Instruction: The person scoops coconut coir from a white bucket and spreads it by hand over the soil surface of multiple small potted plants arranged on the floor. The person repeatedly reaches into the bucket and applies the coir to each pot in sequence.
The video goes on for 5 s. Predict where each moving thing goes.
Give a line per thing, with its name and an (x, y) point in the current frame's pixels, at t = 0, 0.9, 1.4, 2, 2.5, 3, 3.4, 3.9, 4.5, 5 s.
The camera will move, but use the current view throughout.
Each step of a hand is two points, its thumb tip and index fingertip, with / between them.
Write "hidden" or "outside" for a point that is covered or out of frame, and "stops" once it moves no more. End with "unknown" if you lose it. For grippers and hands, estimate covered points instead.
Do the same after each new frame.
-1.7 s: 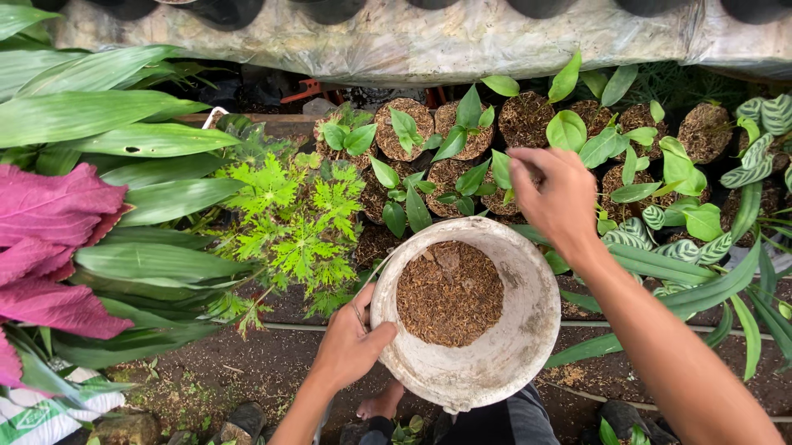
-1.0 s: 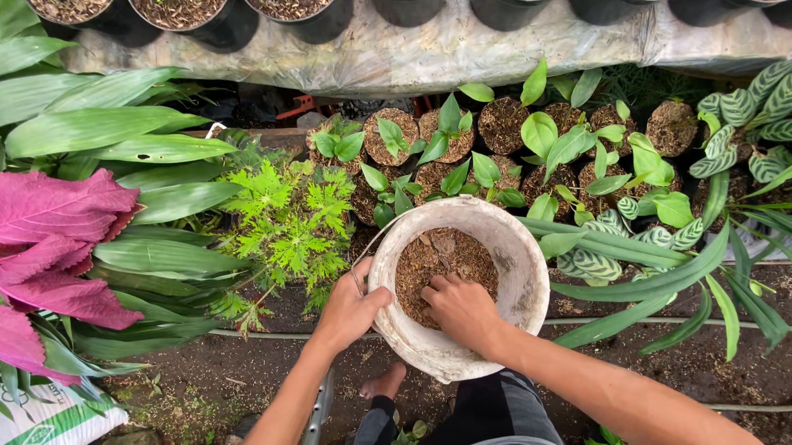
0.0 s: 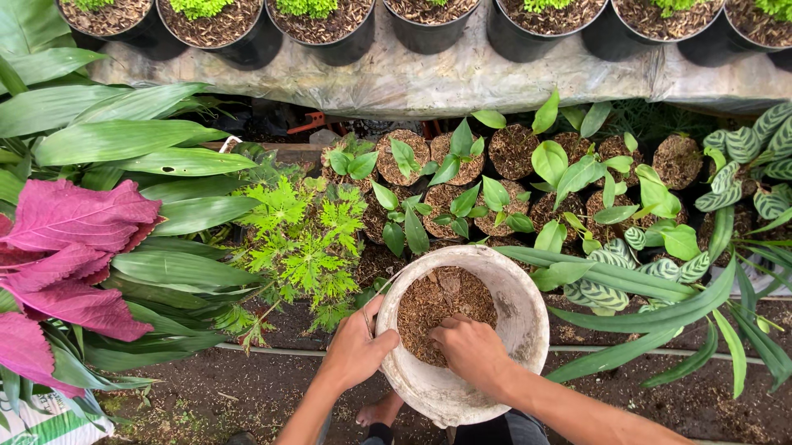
white plastic bucket of coir: (462, 334) (457, 334) (457, 337) (451, 336) (454, 337) (452, 329) (461, 332) (465, 338) (467, 347) (465, 358)
left hand: (393, 335)/(398, 301) (389, 337)/(395, 296) (388, 340)/(387, 298) (386, 339)/(382, 299) (386, 340)/(387, 299) (386, 334)/(392, 299) (396, 339)/(400, 306) (398, 343)/(403, 309) (401, 347)/(407, 312) (401, 351)/(407, 313)
right hand: (449, 348)/(436, 335) (451, 318)/(442, 309) (440, 202)/(436, 194) (450, 204)/(446, 198) (451, 201)/(447, 197) (480, 304)/(481, 299) (441, 366)/(460, 338) (456, 361)/(461, 354) (458, 356)/(454, 341) (459, 367)/(453, 354)

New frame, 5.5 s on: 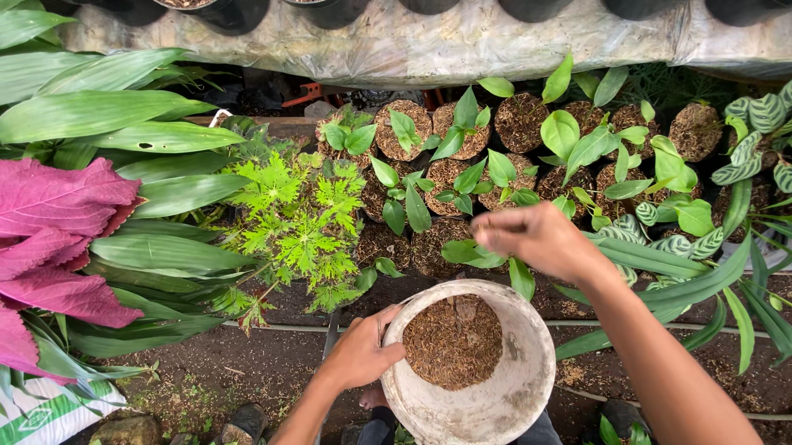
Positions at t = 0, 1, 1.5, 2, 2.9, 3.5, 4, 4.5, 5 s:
white plastic bucket of coir: (468, 363) (456, 351) (464, 348) (472, 340) (471, 331) (478, 330) (479, 332) (488, 333) (490, 326)
left hand: (401, 347)/(402, 301) (392, 342)/(401, 302) (394, 342)/(400, 302) (402, 337)/(413, 306) (401, 335)/(407, 301) (408, 330)/(414, 298) (409, 332)/(416, 297) stops
right hand: (484, 242)/(481, 228) (442, 206)/(441, 196) (444, 209)/(441, 200) (480, 212)/(456, 200) (469, 355)/(475, 316) (447, 356)/(450, 319) (460, 341)/(458, 336) (465, 333)/(459, 321) (482, 304)/(479, 290)

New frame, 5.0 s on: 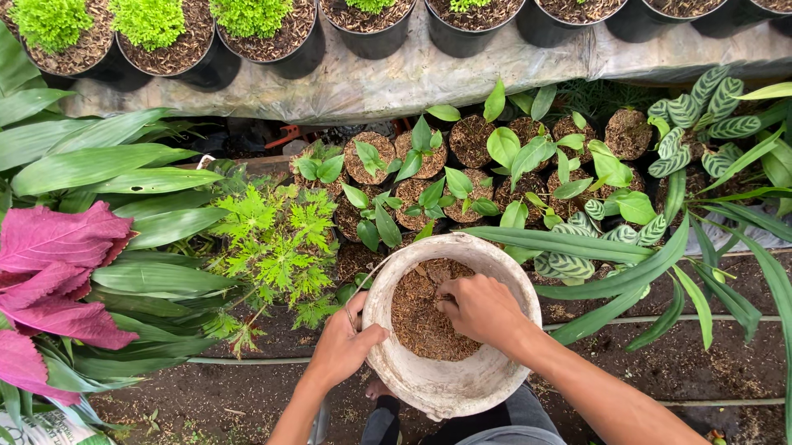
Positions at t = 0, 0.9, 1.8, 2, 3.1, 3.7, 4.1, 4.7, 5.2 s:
left hand: (381, 334)/(386, 300) (380, 331)/(386, 299) (377, 335)/(383, 303) (375, 332)/(381, 302) (375, 324)/(379, 300) (378, 328)/(383, 297) (377, 327)/(382, 299) (379, 325)/(383, 297) (394, 316)/(399, 287)
right hand: (442, 305)/(441, 293) (445, 316)/(440, 305) (475, 166)/(470, 164) (474, 157)/(474, 156) (486, 151)/(485, 141) (485, 151)/(490, 143) (468, 150)/(485, 140) (477, 163)/(469, 146) (441, 310)/(460, 287)

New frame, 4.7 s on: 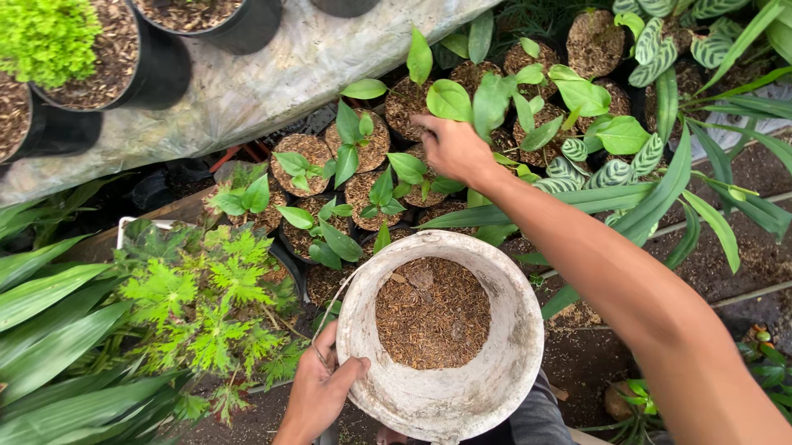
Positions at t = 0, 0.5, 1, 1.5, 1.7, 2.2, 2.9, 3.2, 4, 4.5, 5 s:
white plastic bucket of coir: (439, 334) (450, 322) (453, 329) (461, 339) (462, 336) (461, 339) (463, 349) (461, 344) (453, 339) stops
left hand: (365, 361)/(364, 324) (376, 351)/(375, 312) (382, 355)/(379, 311) (389, 359)/(388, 317) (388, 359)/(386, 321) (387, 365)/(388, 323) (383, 373)/(385, 331) (384, 369)/(383, 323) (375, 368)/(375, 324) stops
right hand: (428, 137)/(415, 118) (429, 325)/(444, 291) (453, 346)/(444, 305) (458, 336)/(447, 325) (460, 339)/(452, 334) (452, 342)/(439, 333) (447, 248)/(439, 242) (420, 161)/(418, 153) (430, 154)/(422, 149) (449, 178)/(440, 170) (445, 186)/(441, 177)

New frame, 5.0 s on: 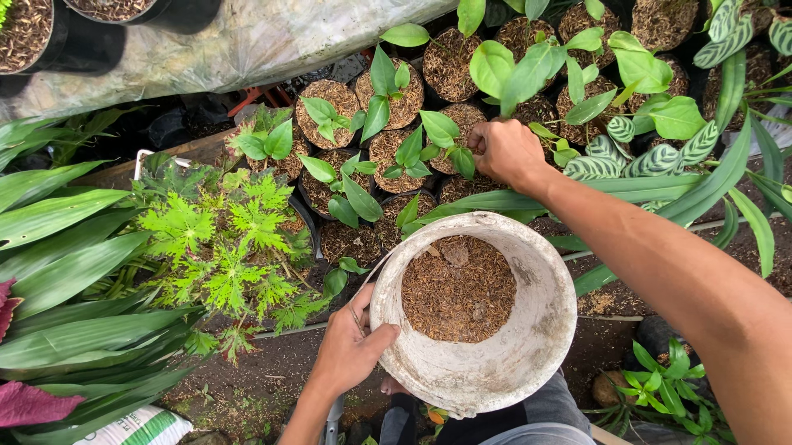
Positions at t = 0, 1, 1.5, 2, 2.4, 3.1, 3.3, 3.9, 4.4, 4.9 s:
white plastic bucket of coir: (473, 313) (476, 313) (473, 313) (469, 316) (470, 324) (471, 345) (470, 350) (467, 357) stops
left hand: (394, 328)/(395, 285) (397, 330)/(398, 289) (395, 330)/(396, 289) (395, 335)/(396, 294) (393, 337)/(397, 301) (396, 348)/(405, 309) (394, 354)/(402, 314) stops
right hand: (480, 157)/(476, 147) (494, 148)/(483, 143) (470, 334)/(468, 316) (448, 344)/(446, 308) (460, 337)/(459, 330) (486, 263)/(486, 246) (492, 245)/(486, 240) (478, 195)/(488, 173) (470, 198)/(469, 185) (476, 199)/(472, 187)

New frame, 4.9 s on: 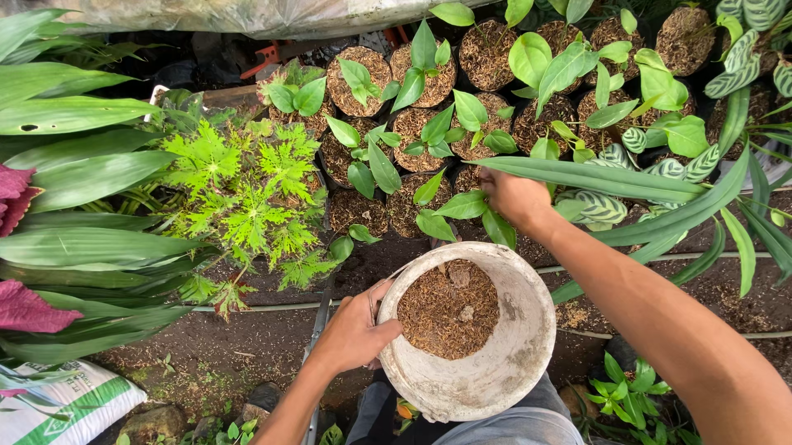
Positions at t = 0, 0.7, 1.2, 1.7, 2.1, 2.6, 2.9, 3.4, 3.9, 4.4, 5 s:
white plastic bucket of coir: (467, 331) (465, 328) (466, 321) (479, 333) (464, 320) (465, 320) (463, 312) (472, 316) (482, 320) (487, 313) (480, 308)
left hand: (397, 326)/(406, 284) (395, 323)/(405, 280) (395, 316)/(407, 278) (408, 322)/(418, 283) (395, 320)/(403, 281) (393, 319)/(401, 283) (396, 311)/(400, 276) (405, 313)/(410, 279) (413, 313)/(420, 280) (411, 310)/(415, 276) (405, 307)/(410, 273)
right hand: (486, 191)/(483, 179) (499, 190)/(497, 186) (494, 303)/(493, 292) (464, 358)/(469, 327) (475, 338)/(465, 318) (473, 332)/(471, 328) (471, 327)/(462, 311) (489, 327)/(480, 307) (573, 259)/(552, 243) (536, 127)/(534, 116) (559, 124)/(562, 125)

